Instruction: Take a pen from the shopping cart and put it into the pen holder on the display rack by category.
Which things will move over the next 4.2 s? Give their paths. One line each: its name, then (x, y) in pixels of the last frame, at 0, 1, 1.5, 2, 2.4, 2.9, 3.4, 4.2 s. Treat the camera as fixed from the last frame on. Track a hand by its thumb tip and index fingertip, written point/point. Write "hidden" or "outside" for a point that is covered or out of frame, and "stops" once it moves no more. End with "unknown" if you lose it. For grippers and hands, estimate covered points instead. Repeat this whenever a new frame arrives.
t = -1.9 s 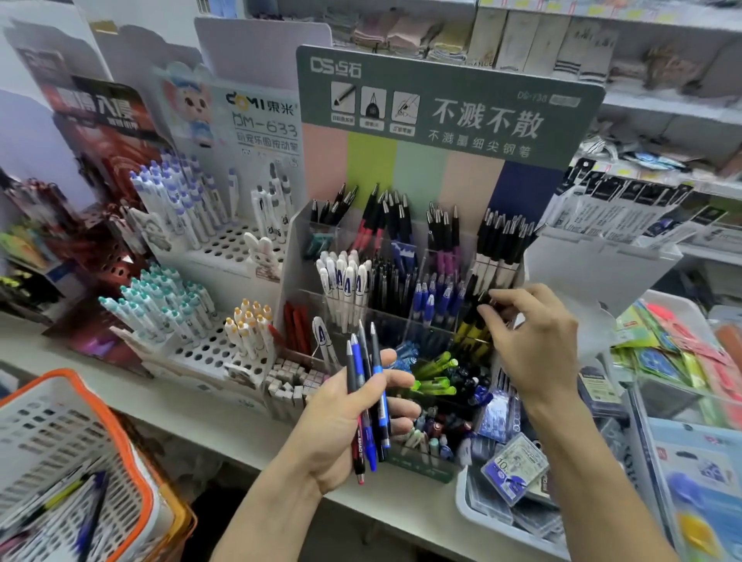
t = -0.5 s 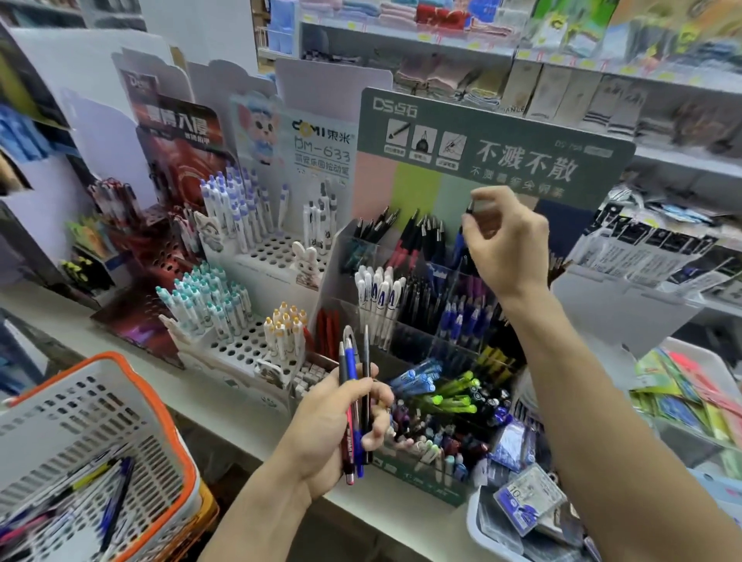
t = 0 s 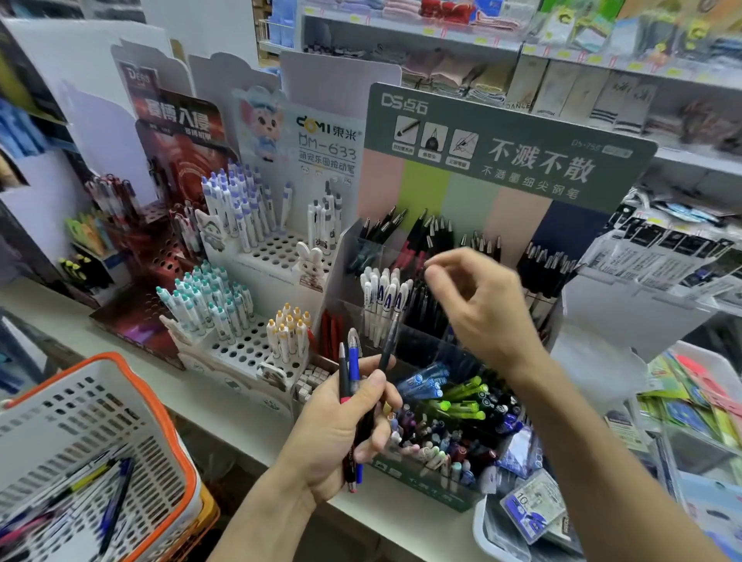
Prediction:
blue pen: (356, 411) (362, 414) (370, 395) (387, 406) (511, 327) (483, 333) hidden hidden
pink and black pen: (347, 419) (352, 422) (351, 420) (366, 433) (364, 430) (380, 400) (404, 387) (464, 262)
left hand: (383, 376)/(391, 363) (376, 390)/(387, 393) (378, 379)/(401, 378) (405, 402)/(408, 422) (390, 398)/(403, 404) (390, 388)/(400, 374) (399, 401)/(407, 380) (387, 343)/(390, 334)
right hand: (433, 270)/(430, 268) (467, 283)/(474, 271) (447, 312)/(444, 299) (405, 382)/(406, 360) (536, 318)/(565, 302) (486, 334)/(487, 317) (453, 367)/(459, 346) (484, 256)/(507, 239)

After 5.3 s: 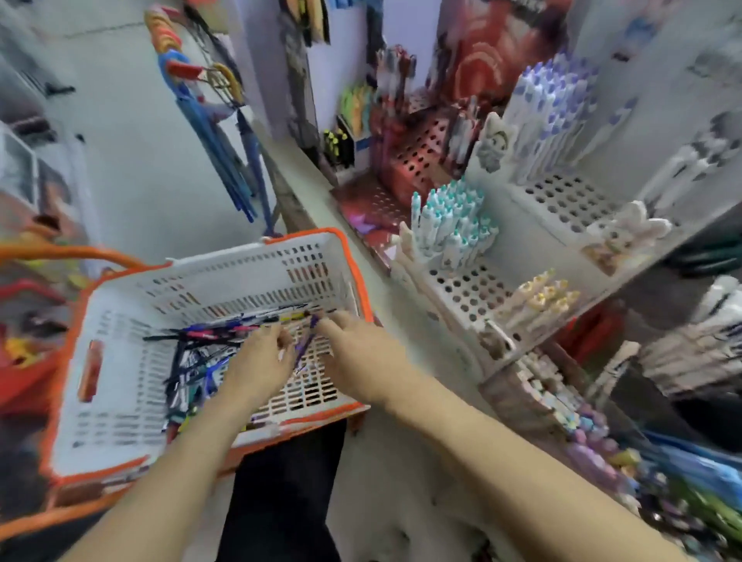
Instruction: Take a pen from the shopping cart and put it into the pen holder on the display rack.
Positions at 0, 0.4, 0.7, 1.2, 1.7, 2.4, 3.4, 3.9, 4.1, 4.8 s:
bunch of assorted pens: (299, 334) (299, 334) (276, 339) (286, 376) (294, 408) (272, 355) (270, 387) (265, 349) (281, 348) (426, 443)
left hand: (293, 348)/(289, 345) (275, 369)/(248, 324) (283, 360)/(264, 310) (282, 384)/(278, 373) (285, 421)/(284, 413) (292, 360)/(285, 357) (286, 387)/(292, 379) (283, 353)/(288, 350) (310, 347)/(310, 342) (485, 434)/(480, 449)
right hand: (332, 353)/(324, 332) (306, 353)/(291, 319) (294, 361)/(281, 311) (301, 365)/(295, 363) (303, 414)/(308, 402) (260, 305)/(268, 305) (246, 352)/(252, 334) (253, 316)/(275, 282) (274, 294)/(274, 284) (500, 390)/(510, 360)

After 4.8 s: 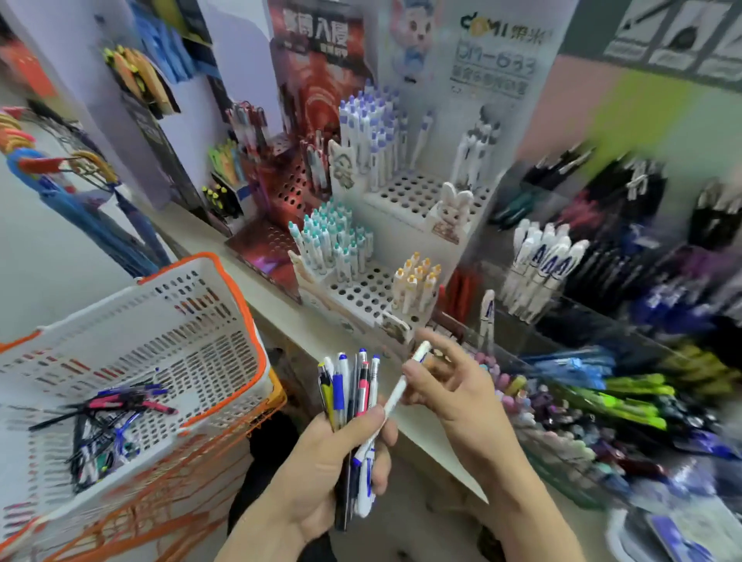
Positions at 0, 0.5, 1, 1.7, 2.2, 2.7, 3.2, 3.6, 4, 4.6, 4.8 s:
bunch of assorted pens: (350, 435) (436, 426) (455, 418) (481, 420) (487, 435) (496, 532) outside (467, 549) (463, 509) outside outside
white pen with blue clip: (394, 396) (522, 374) (540, 311) (509, 324) stops
white pen with blue clip: hidden hidden hidden (500, 441) (535, 417) outside outside (579, 531) (464, 484) (477, 551) (465, 551)
pink and black pen: (362, 406) (442, 408) (461, 406) (494, 414) (505, 429) (515, 533) outside (480, 543) (474, 477) outside outside
yellow and black pen: (329, 406) (412, 401) (432, 389) (461, 390) (472, 409) (473, 483) (474, 545) (443, 503) (440, 477) (457, 516) (447, 518)
left hand: (393, 407)/(394, 421) (472, 397)/(469, 420) (496, 396)/(490, 401) (526, 410)/(523, 415) (534, 427)/(541, 455) (554, 540)/(566, 548) outside (526, 546)/(508, 542) (512, 501)/(492, 492) outside outside
right hand: (405, 365)/(409, 337) (562, 347)/(584, 324) (541, 296)/(556, 272) (518, 356)/(517, 341) (546, 382)/(567, 348) (500, 475)/(496, 410) outside/(531, 503) (602, 492)/(623, 502) (479, 526)/(494, 525) (500, 505)/(497, 478) (530, 494)/(525, 464)

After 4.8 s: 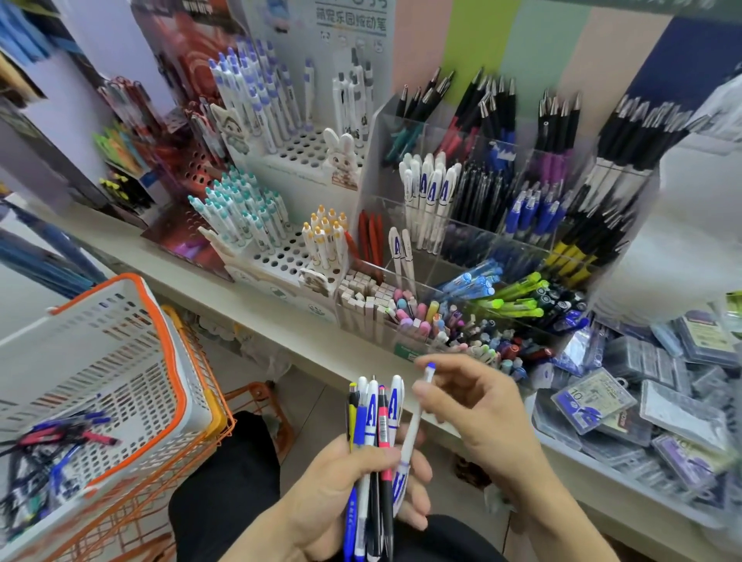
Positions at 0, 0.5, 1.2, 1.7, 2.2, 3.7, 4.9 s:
bunch of assorted pens: (371, 466) (358, 444) (379, 464) (368, 454) (370, 448) (378, 481) (339, 459)
white pen with blue clip: (412, 440) (378, 420) (401, 478) (385, 459) hidden hidden hidden
pink and black pen: (385, 463) (370, 436) (398, 450) (430, 361) (379, 458) hidden (352, 483)
yellow and black pen: (352, 424) (332, 408) (370, 431) (346, 415) (345, 415) (361, 457) (316, 426)
left hand: (415, 454)/(431, 444) (364, 390)/(399, 406) (429, 451)/(424, 451) (376, 395)/(409, 413) (393, 420)/(405, 408) (413, 476)/(417, 480) (342, 429)/(375, 440)
right hand: (417, 387)/(415, 365) (391, 460)/(388, 465) (400, 405)/(394, 387) (433, 372)/(466, 369) (383, 447)/(394, 452) (401, 381)/(406, 364) (368, 489)/(368, 498)

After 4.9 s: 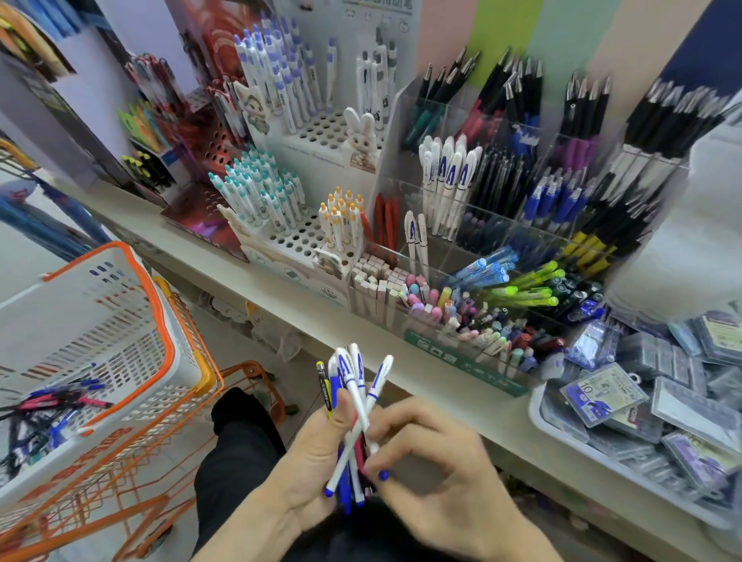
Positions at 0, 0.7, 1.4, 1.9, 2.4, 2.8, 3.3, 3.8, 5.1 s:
bunch of assorted pens: (348, 429) (340, 420) (385, 457) (389, 461) (366, 410) (382, 406) (403, 424) (406, 433) (371, 432)
white pen with blue clip: hidden hidden hidden hidden hidden hidden (433, 421) (435, 432) (435, 213)
pink and black pen: (359, 452) (376, 460) (391, 468) (393, 456) (396, 444) (397, 435) (415, 437) hidden (373, 443)
yellow and black pen: (327, 396) (311, 391) (372, 410) (403, 371) (380, 382) (379, 427) (385, 462) (420, 454) (385, 445)
left hand: (352, 399)/(383, 415) (356, 380)/(379, 384) (428, 443)/(429, 440) (430, 451)/(439, 456) (373, 385)/(412, 384) (412, 375)/(412, 391) (435, 420)/(454, 393) (438, 416)/(450, 391) (398, 410)/(401, 398)
right hand: (375, 460)/(375, 467) (375, 451)/(364, 417) (379, 387)/(370, 372) (409, 316)/(406, 322) (389, 431)/(381, 408) (403, 392)/(409, 392) (402, 379)/(389, 378) (419, 375)/(400, 378) (432, 200)/(440, 187)

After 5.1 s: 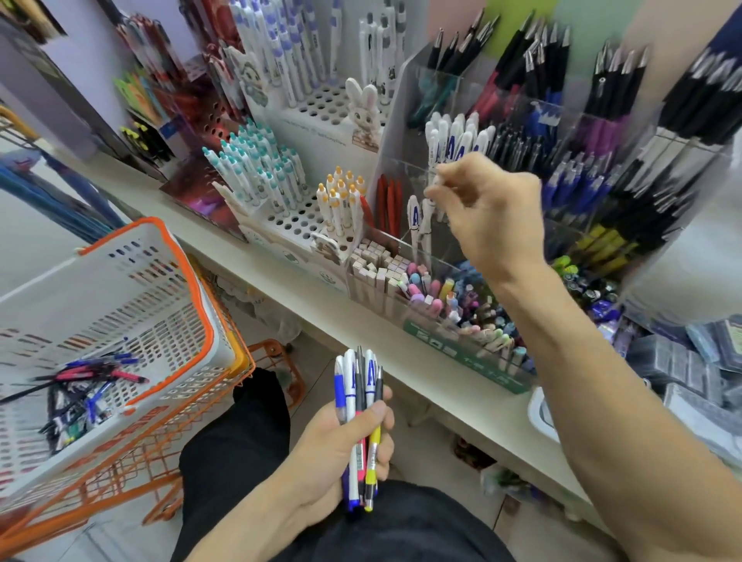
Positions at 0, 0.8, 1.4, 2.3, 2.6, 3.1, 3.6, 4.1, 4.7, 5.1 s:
bunch of assorted pens: (359, 429) (363, 412) (371, 431) (354, 418) (361, 413) (372, 419) (385, 430) (373, 427) (373, 422) (379, 426)
white pen with blue clip: (370, 406) (374, 389) (397, 399) (420, 231) (423, 226) (423, 226) (423, 226) (423, 226) hidden hidden
white pen with blue clip: hidden hidden hidden hidden hidden (385, 385) (419, 361) (449, 218) (426, 228) (426, 228)
white pen with blue clip: hidden hidden hidden hidden hidden (363, 414) (384, 423) (371, 406) (364, 417) (370, 418)
pink and black pen: (361, 440) (364, 427) (370, 448) (354, 425) (361, 420) (379, 429) (397, 444) (369, 448) (378, 438) (383, 441)
yellow and black pen: (373, 443) (379, 426) (387, 448) (365, 430) (374, 423) (392, 419) (411, 434) (388, 436) (390, 432) (396, 436)
left hand: (388, 408)/(393, 394) (395, 395)/(403, 400) (408, 412)/(412, 436) (385, 395)/(402, 387) (393, 392)/(411, 380) (401, 395)/(412, 401) (418, 409)/(423, 437) (408, 407)/(411, 433) (405, 396)/(411, 411) (411, 396)/(412, 392)
right hand: (436, 185)/(445, 171) (403, 322)/(400, 312) (404, 359)/(402, 333) (421, 209)/(420, 206) (414, 253)/(406, 243) (391, 358)/(388, 339) (430, 329)/(434, 314) (462, 200)/(466, 182) (438, 207)/(434, 190) (383, 350)/(380, 321)

